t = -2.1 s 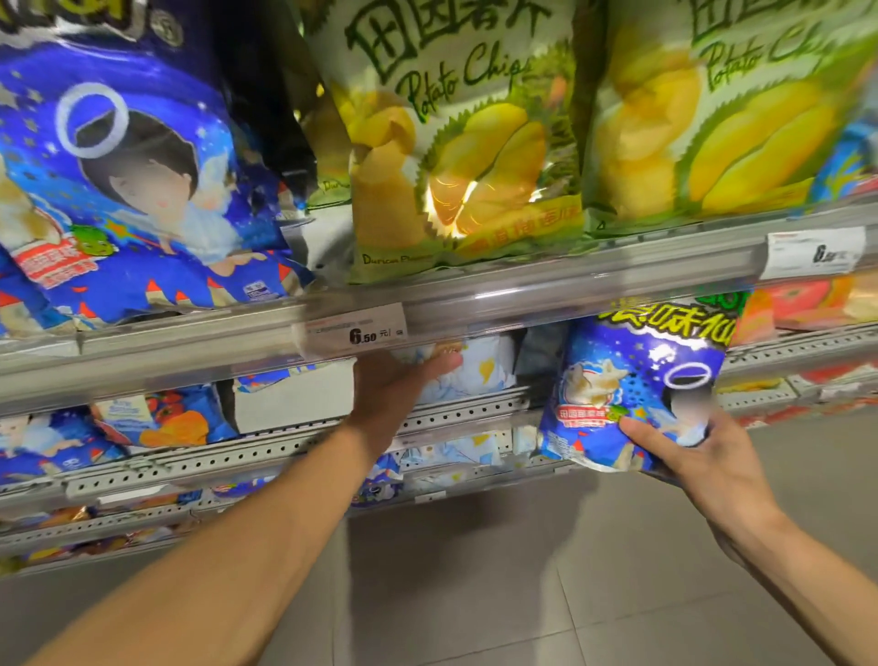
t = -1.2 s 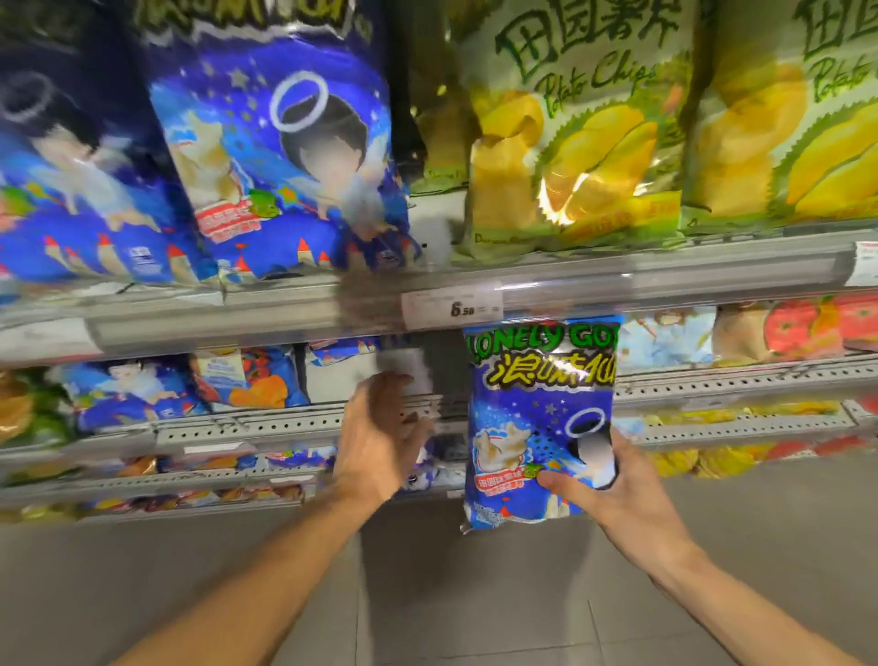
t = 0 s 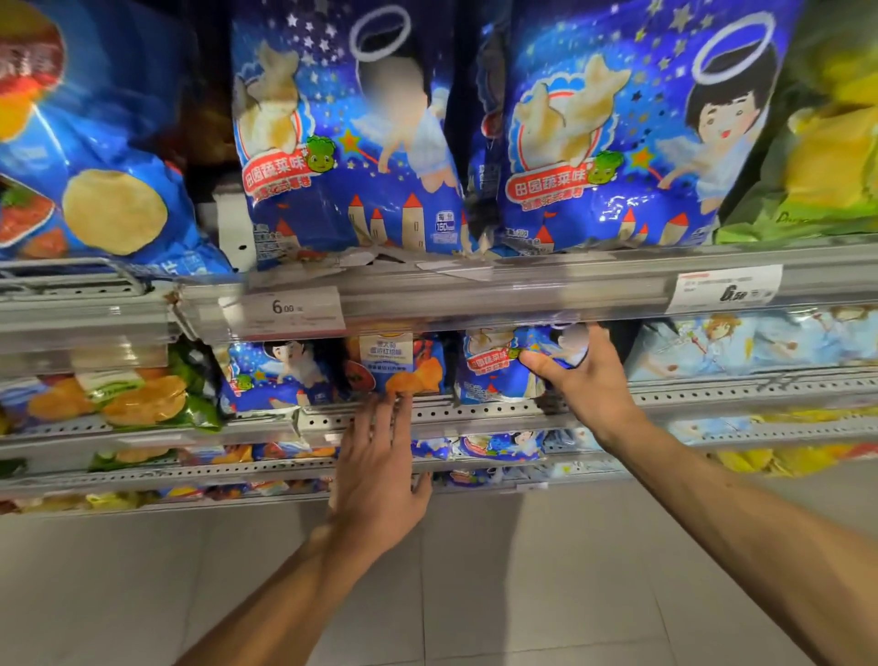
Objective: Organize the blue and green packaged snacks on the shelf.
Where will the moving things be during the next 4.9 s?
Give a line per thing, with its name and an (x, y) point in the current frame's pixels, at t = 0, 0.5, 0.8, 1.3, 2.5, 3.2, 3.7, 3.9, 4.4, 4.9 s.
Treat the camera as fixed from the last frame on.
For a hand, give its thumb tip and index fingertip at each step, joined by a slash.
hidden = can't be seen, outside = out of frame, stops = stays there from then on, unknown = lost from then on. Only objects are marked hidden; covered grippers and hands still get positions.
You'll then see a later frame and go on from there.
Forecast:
dark blue Lonely God snack bag: (519, 360) (518, 372) (527, 357) (541, 359) (577, 351) stops
blue Lay's chip bag: (394, 363) (394, 363) (394, 363) (394, 363) (391, 362) (397, 361) (428, 387) (484, 407) (541, 452) (426, 462)
dark blue Lonely God snack bag: (279, 375) (279, 375) (279, 375) (279, 375) (295, 372) (301, 374) (322, 369) (357, 369) (431, 361) (432, 359)
left hand: (431, 472)/(400, 390) (437, 463)/(402, 382) (437, 469)/(401, 384) (428, 477)/(400, 390) (263, 382)/(235, 354) (288, 367)/(261, 372) (323, 367)/(292, 350) (358, 360)/(324, 350) (434, 366)/(390, 363) (319, 438)/(302, 393)
right hand: (523, 358)/(546, 338) (523, 375)/(544, 339) (542, 339)/(551, 327) (547, 366)/(571, 339) (380, 380)/(430, 340) (362, 357)/(409, 357) (391, 409)/(442, 366) (443, 448)/(482, 411) (505, 502)/(535, 462) (401, 526)/(439, 476)

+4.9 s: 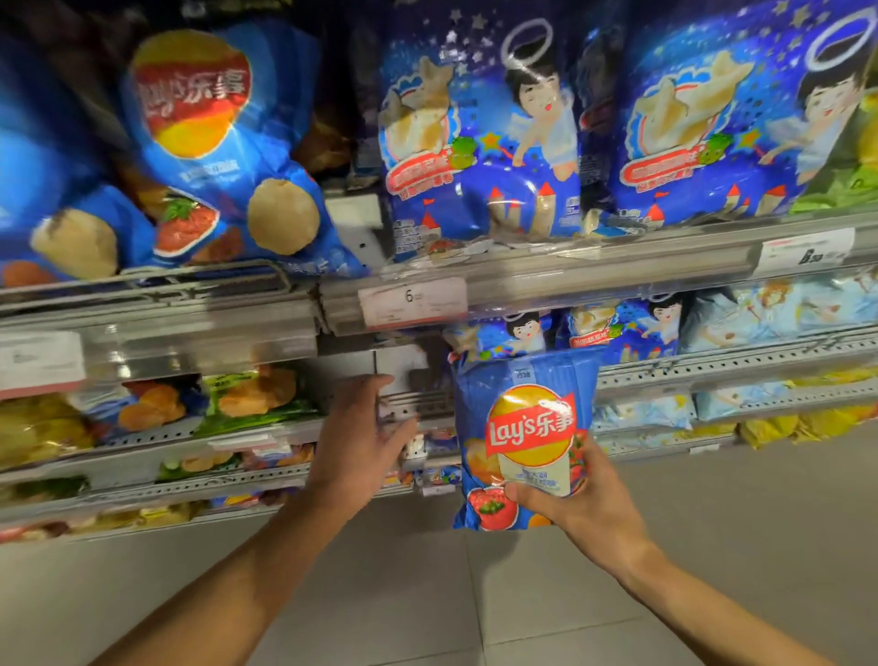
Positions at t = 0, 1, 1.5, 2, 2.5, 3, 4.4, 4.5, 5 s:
blue Lay's chip bag: (524, 437) (334, 375) (322, 378) stops
green Lay's cucumber chip bag: (254, 397) (254, 397) (254, 397) (254, 397) (226, 397) (243, 390) (371, 454) (354, 465) (212, 492)
blue Lay's chip bag: (134, 408) (134, 408) (134, 408) (134, 408) (125, 405) (138, 401) (222, 386) (221, 388) (209, 393)
left hand: (414, 424)/(393, 383) (231, 506)/(193, 431) (229, 505)/(187, 427) (156, 487)/(138, 432) (109, 400)/(79, 384) (131, 394)/(102, 386) (234, 402)/(225, 386) (238, 400)/(226, 387) (149, 462)/(144, 424)
right hand: (510, 496)/(537, 449) (325, 373)/(342, 363) (310, 374)/(328, 365) (313, 415)/(337, 381) (191, 389)/(220, 374) (192, 398)/(268, 350) (323, 501)/(364, 468) (307, 515)/(349, 478) (175, 555)/(211, 511)

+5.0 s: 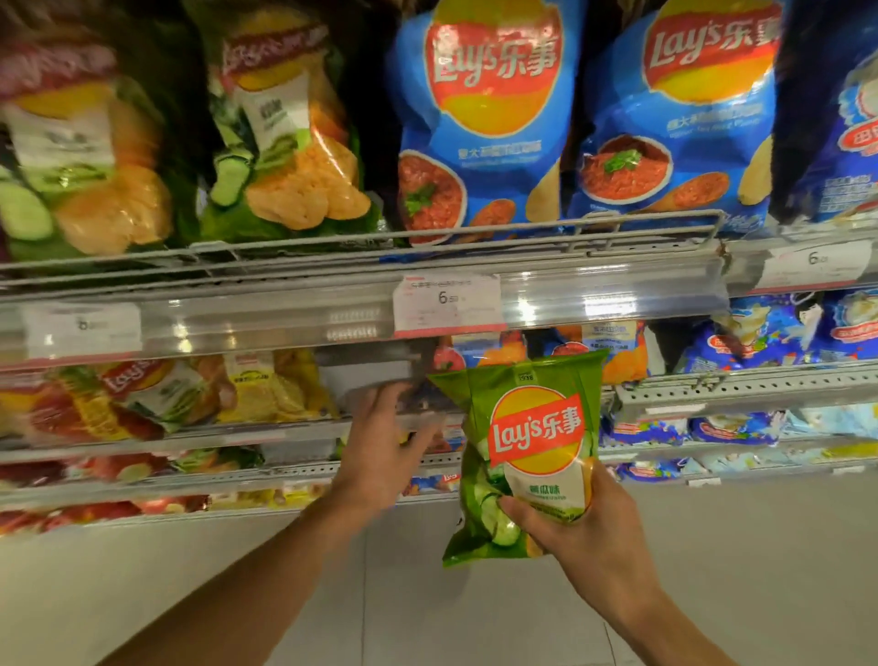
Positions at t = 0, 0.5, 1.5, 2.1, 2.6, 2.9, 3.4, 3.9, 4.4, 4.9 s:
green Lay's cucumber chip bag: (524, 456) (378, 398) (390, 380) stops
yellow Lay's chip bag: (272, 386) (272, 386) (272, 386) (272, 386) (271, 388) (268, 386) (258, 409) (368, 477) (407, 509) (377, 522)
green Lay's cucumber chip bag: (162, 391) (162, 391) (162, 391) (162, 391) (172, 389) (165, 389) (125, 407) (243, 404) (272, 379) (293, 381)
left hand: (432, 425)/(420, 389) (235, 485)/(214, 419) (251, 512)/(222, 423) (145, 472)/(120, 420) (177, 400)/(149, 358) (167, 390)/(151, 358) (119, 386)/(121, 372) (239, 390)/(236, 380) (263, 353)/(254, 344) (285, 368)/(275, 366)
right hand: (502, 515)/(537, 473) (340, 428)/(384, 395) (370, 379)/(416, 357) (305, 432)/(331, 398) (220, 399)/(305, 347) (222, 387)/(298, 351) (213, 426)/(290, 385) (305, 528)/(392, 471) (353, 572)/(424, 514) (326, 589)/(391, 528)

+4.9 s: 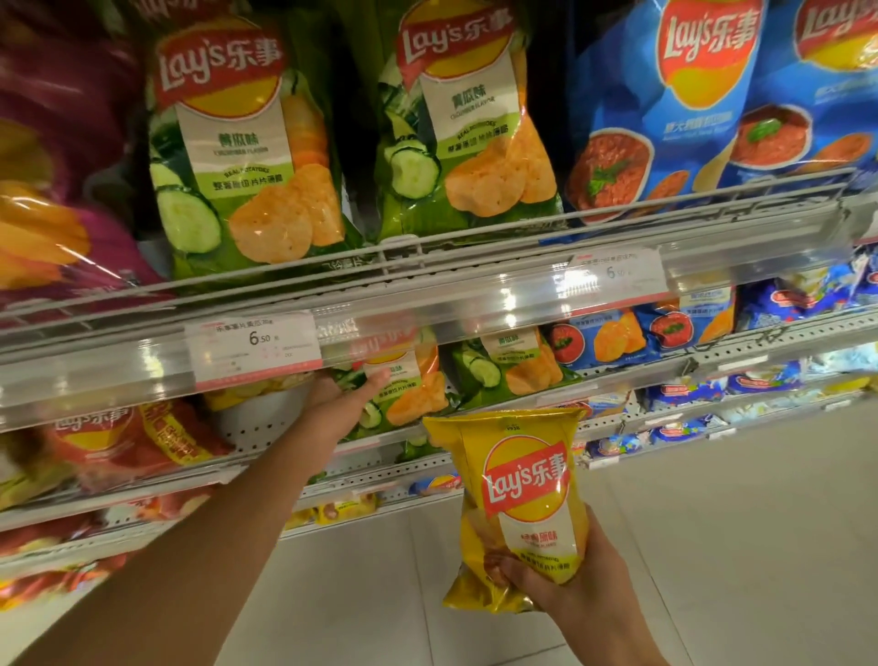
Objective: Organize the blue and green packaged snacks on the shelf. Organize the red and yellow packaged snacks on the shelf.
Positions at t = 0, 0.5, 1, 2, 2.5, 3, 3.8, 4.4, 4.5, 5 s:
yellow Lay's chip bag: (519, 505) (327, 511) (247, 417) (269, 419) stops
red Lay's chip bag: (126, 438) (126, 438) (126, 438) (126, 438) (122, 441) (119, 443) (101, 573) (194, 588) (175, 591) outside
yellow Lay's chip bag: (25, 467) (25, 467) (25, 467) (25, 467) (25, 454) (33, 447) (41, 453) (158, 427) (158, 426) (162, 438)
left hand: (390, 368)/(368, 369) (210, 522)/(205, 473) (153, 564)/(153, 489) (125, 561)/(125, 493) outside outside outside (126, 434)/(125, 411) (126, 430)/(127, 412) outside
right hand: (494, 576)/(536, 508) (291, 600)/(354, 507) (212, 436)/(276, 387) (260, 470)/(300, 431) (66, 476)/(157, 395) (53, 455)/(161, 391) (33, 654)/(139, 552) outside/(218, 582) outside/(209, 577) outside/(40, 583)

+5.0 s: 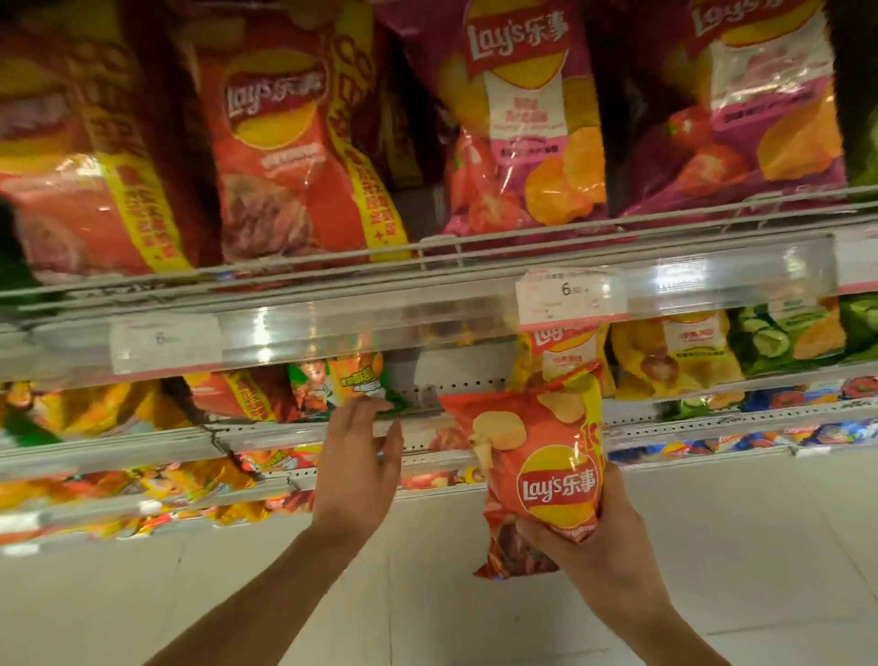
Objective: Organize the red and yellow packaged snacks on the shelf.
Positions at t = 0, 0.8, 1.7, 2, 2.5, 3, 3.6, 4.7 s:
red Lay's chip bag: (538, 474) (448, 368) (456, 368) (459, 377) stops
green Orion potato stick bag: (340, 383) (340, 383) (340, 383) (340, 383) (337, 388) (321, 389) (307, 390) (385, 498)
red Lay's chip bag: (240, 393) (240, 393) (240, 393) (240, 393) (240, 391) (217, 394) (228, 392) (326, 381)
left hand: (395, 424)/(388, 403) (306, 435)/(302, 435) (316, 453)/(311, 410) (225, 441)/(209, 407) (232, 383)/(216, 392) (204, 387)/(185, 403) (199, 379)/(186, 373) (298, 394)/(281, 378)
right hand: (516, 533)/(565, 466) (411, 367)/(478, 329) (428, 392)/(495, 350) (386, 422)/(416, 396) (310, 395)/(361, 353) (287, 382)/(357, 344) (286, 384)/(345, 353) (362, 581)/(403, 523)

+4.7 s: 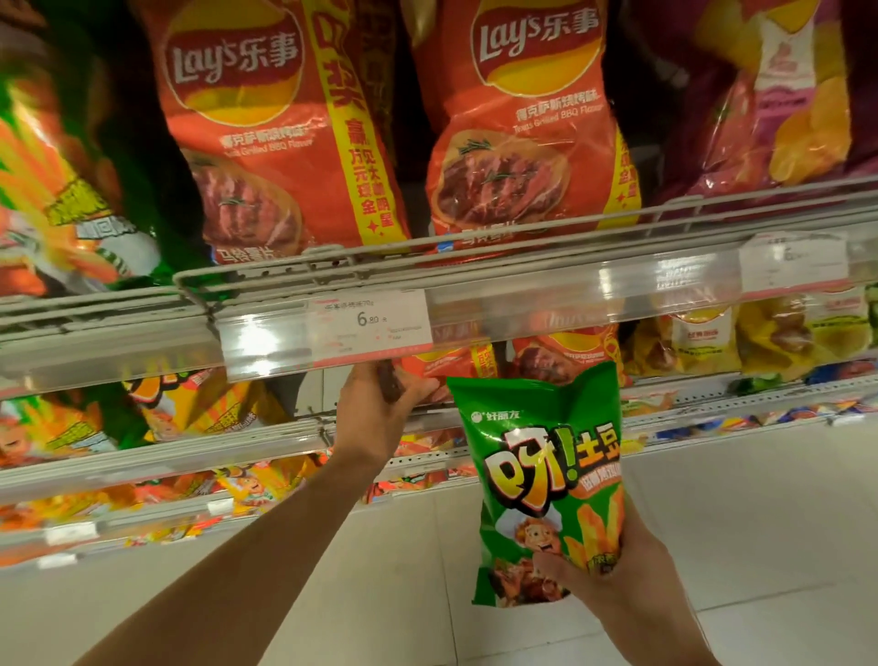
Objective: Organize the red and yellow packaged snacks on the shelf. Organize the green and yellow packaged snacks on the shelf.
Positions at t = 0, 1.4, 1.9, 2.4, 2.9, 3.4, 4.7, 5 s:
green Orion potato stick bag: (546, 483) (300, 386) stops
yellow Orion potato stick bag: (203, 402) (203, 402) (203, 402) (203, 402) (203, 402) (186, 405) (336, 449) (352, 472)
green Orion potato stick bag: (62, 424) (62, 424) (62, 424) (62, 424) (62, 424) (81, 423) (134, 412) (182, 403)
left hand: (436, 380)/(413, 364) (216, 481)/(213, 425) (225, 488)/(216, 432) (202, 496)/(198, 434) (17, 505)/outside (40, 430)/(11, 417) (86, 417)/(60, 413) (146, 405)/(122, 398)
right hand: (535, 569)/(568, 507) (311, 373)/(330, 370) (281, 391)/(332, 366) (320, 426)/(371, 387) (128, 458)/(217, 378) (82, 424)/(165, 386) (235, 510)/(308, 466) (261, 540)/(324, 486)

